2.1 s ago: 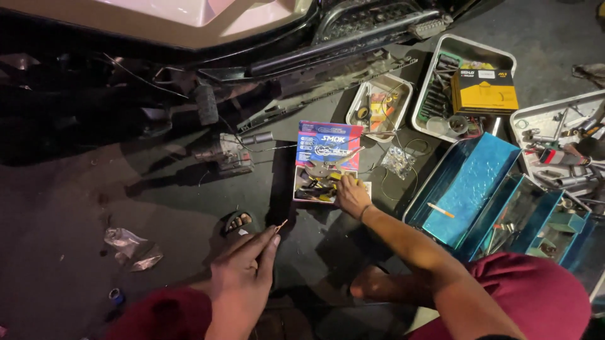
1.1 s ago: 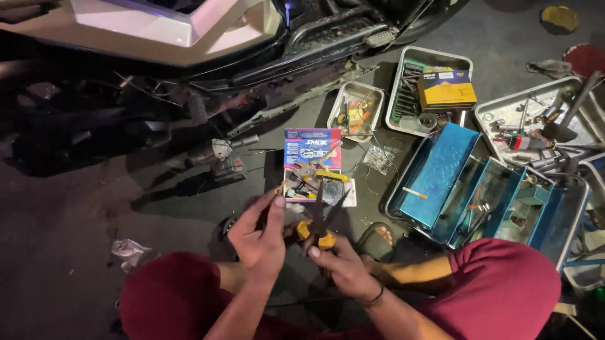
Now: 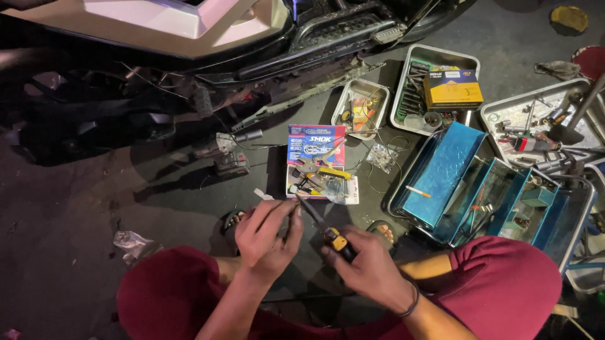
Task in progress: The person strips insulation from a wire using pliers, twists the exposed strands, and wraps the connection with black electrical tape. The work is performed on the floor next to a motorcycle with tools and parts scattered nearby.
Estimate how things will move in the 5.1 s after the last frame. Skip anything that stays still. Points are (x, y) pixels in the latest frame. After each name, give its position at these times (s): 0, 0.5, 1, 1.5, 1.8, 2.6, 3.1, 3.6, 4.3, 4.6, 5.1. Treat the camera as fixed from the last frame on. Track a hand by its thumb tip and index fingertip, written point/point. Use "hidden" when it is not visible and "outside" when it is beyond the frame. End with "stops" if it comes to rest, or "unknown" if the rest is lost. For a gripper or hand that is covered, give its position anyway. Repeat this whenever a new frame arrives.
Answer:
yellow-handled needle-nose pliers: (328, 232) (331, 253) (336, 266) (340, 268) (366, 253) (380, 247) (386, 213) (391, 220) (388, 221) (385, 226) (364, 239)
wire with white connector and ring terminal: (282, 200) (290, 226) (304, 234) (314, 232) (332, 231) (358, 222) (384, 160) (395, 167) (370, 188) (368, 188) (342, 206)
clear plastic parts packet with label: (338, 190) (338, 190) (338, 190) (338, 190) (338, 190) (309, 158) (317, 158) (307, 194) (327, 174) (319, 179) (319, 179)
left hand: (297, 209)/(297, 204) (304, 235)/(301, 233) (316, 243)/(312, 247) (324, 242)/(323, 245) (328, 184)/(330, 187) (301, 164)/(298, 156) (304, 164)/(300, 149) (303, 180)/(312, 174) (322, 161)/(323, 161) (380, 196)/(378, 183) (349, 214)/(353, 209)
right hand: (324, 250)/(335, 250) (333, 270)/(352, 257) (328, 279)/(334, 279) (332, 280)/(335, 276) (357, 263)/(356, 260) (360, 253)/(361, 249) (362, 215)/(367, 221) (364, 224)/(369, 230) (372, 231)/(376, 239) (372, 235)/(370, 230) (344, 256)/(354, 250)

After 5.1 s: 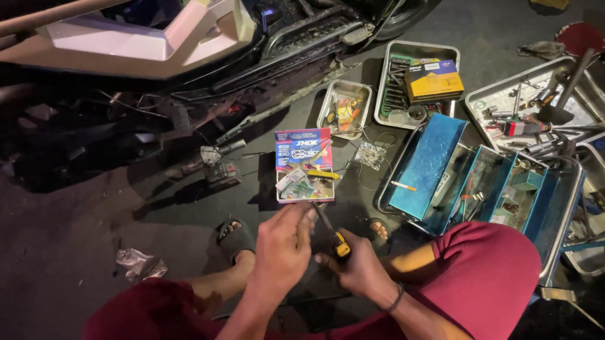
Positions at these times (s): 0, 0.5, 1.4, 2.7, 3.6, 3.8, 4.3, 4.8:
yellow-handled needle-nose pliers: (336, 238) (325, 237) (324, 247) (324, 246) (322, 242) (316, 240) (307, 186) (313, 188)
wire with white connector and ring terminal: (308, 207) (300, 211) (283, 211) (294, 220) (297, 220) (260, 219) (251, 219) (249, 219)
left hand: (308, 214)/(314, 209) (299, 214)/(306, 211) (304, 222)/(304, 212) (295, 226)/(300, 223) (299, 221)/(303, 222) (260, 222)/(267, 224) (250, 219)/(253, 222) (242, 221)/(245, 218)
right hand: (317, 256)/(327, 249) (316, 254)/(322, 250) (315, 263)/(313, 242) (310, 258)/(316, 256) (311, 250)/(319, 251) (307, 252)/(305, 240) (307, 190)/(307, 175) (313, 180)/(317, 155)

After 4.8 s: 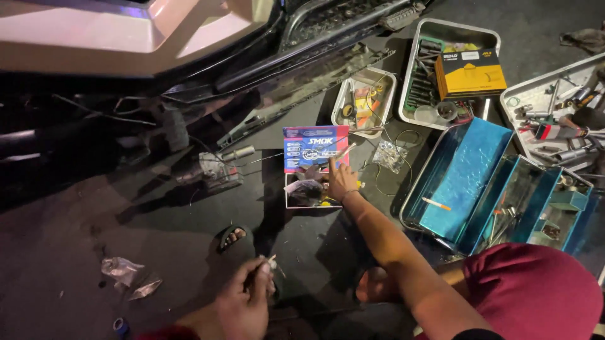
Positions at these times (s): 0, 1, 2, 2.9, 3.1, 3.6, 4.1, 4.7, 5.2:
locking pliers with yellow grip: (321, 175) outside outside (386, 336) (381, 307) (356, 308) (351, 304) (374, 309) (370, 328)
wire with white connector and ring terminal: (268, 263) outside outside (328, 288) (331, 259) (312, 261) (310, 255) (332, 251) (330, 284)
left hand: (261, 267)/(263, 260) (323, 322)/(321, 339) outside outside/(310, 327) outside/(362, 327) outside/(368, 311) outside/(372, 326) (348, 319)/(342, 297) (348, 296)/(346, 319)
right hand: (327, 187)/(332, 159) outside outside outside/(374, 337) (368, 325)/(365, 315) outside/(344, 311) (341, 325)/(337, 301) (375, 333)/(369, 321) outside/(361, 317)

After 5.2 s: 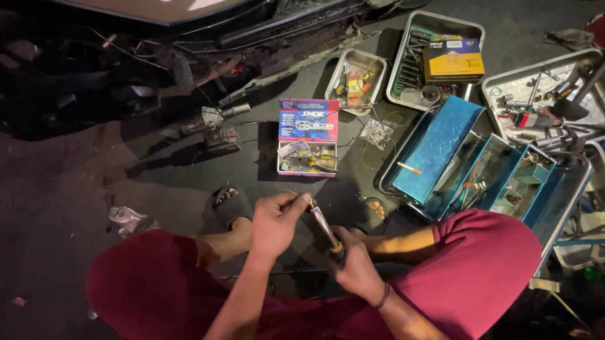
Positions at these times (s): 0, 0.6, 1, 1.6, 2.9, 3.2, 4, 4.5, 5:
locking pliers with yellow grip: (327, 234) (328, 233) (328, 233) (327, 233) (323, 221) (322, 219) (311, 163) (313, 141) (313, 146)
wire with white connector and ring terminal: (296, 195) (292, 194) (293, 194) (293, 194) (294, 171) (298, 171) (237, 169) (253, 159) (291, 189)
left hand: (306, 195)/(304, 215) (309, 197)/(314, 205) (309, 197)/(314, 207) (310, 196)/(314, 208) (342, 283)/(341, 270) (343, 279)/(344, 267) (251, 172)/(244, 175) (254, 161)/(264, 162) (287, 168)/(296, 171)
right hand: (327, 255)/(323, 232) (328, 252)/(325, 224) (330, 253)/(325, 226) (327, 252)/(323, 231) (304, 233)/(309, 226) (310, 232)/(311, 227) (312, 173)/(319, 165) (307, 146)/(322, 142) (292, 161)/(286, 159)

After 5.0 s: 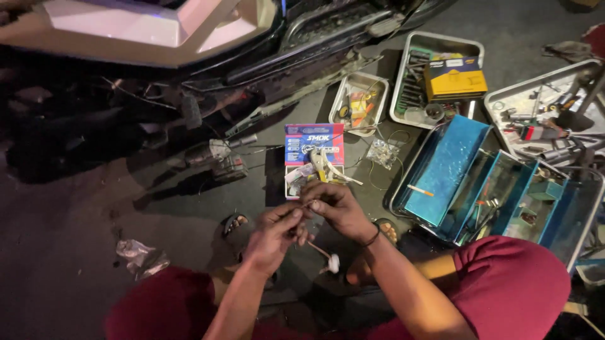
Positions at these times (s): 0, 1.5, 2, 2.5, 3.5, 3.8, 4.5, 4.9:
wire with white connector and ring terminal: (308, 231) (335, 269) (320, 245) (266, 212) (222, 219) (215, 217) (206, 219) (199, 218)
cigarette: (421, 191) (421, 191) (416, 189) (393, 195) hidden hidden hidden hidden
left hand: (303, 209)/(312, 212) (351, 285)/(346, 283) (319, 258)/(321, 252) (263, 220)/(273, 224) (217, 219)/(234, 223) (207, 219)/(223, 223) (198, 221)/(212, 226) (193, 222)/(205, 225)
right hand: (308, 203)/(301, 201) (362, 280)/(364, 287) (412, 215)/(406, 199) (402, 208)/(407, 202) unknown

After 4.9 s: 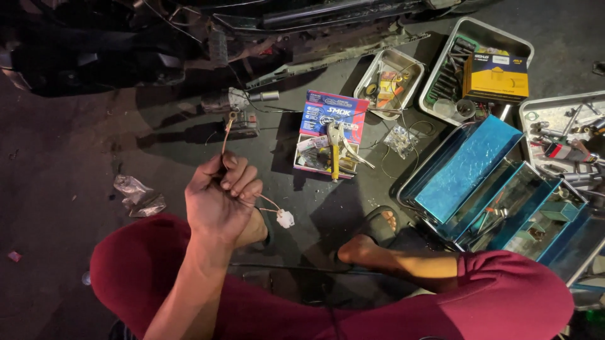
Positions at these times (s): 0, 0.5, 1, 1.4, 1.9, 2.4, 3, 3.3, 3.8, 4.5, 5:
wire with white connector and ring terminal: (224, 159) (229, 154) (231, 146) (235, 143) (239, 144) (258, 151) (290, 176) (318, 182) hidden hidden (369, 147)
cigarette: hidden hidden (445, 149) (433, 179) stops
roll of black electrical tape: (371, 90) (371, 90) (371, 90) (371, 90) (371, 90) (371, 90) (371, 90) (371, 90) (371, 90) (407, 99) (380, 193)
left hand: (216, 161)/(229, 166) (225, 160)/(229, 170) (224, 155)/(230, 164) (230, 153)/(237, 164) (232, 153)/(248, 162) (259, 167)/(272, 162) (287, 183)/(296, 186) (309, 189)/(314, 199) (382, 97)/(379, 102) (391, 105)/(403, 98) (380, 220)/(378, 203)
right hand: (340, 249)/(356, 258) (343, 256)/(348, 258) (439, 170)/(439, 174) (442, 184)/(439, 181) (440, 187)/(441, 179) (366, 179)/(365, 171) (322, 157)/(311, 162) (332, 164)/(325, 177) (384, 192)/(384, 200) (432, 170)/(430, 175) (414, 163)/(406, 167)

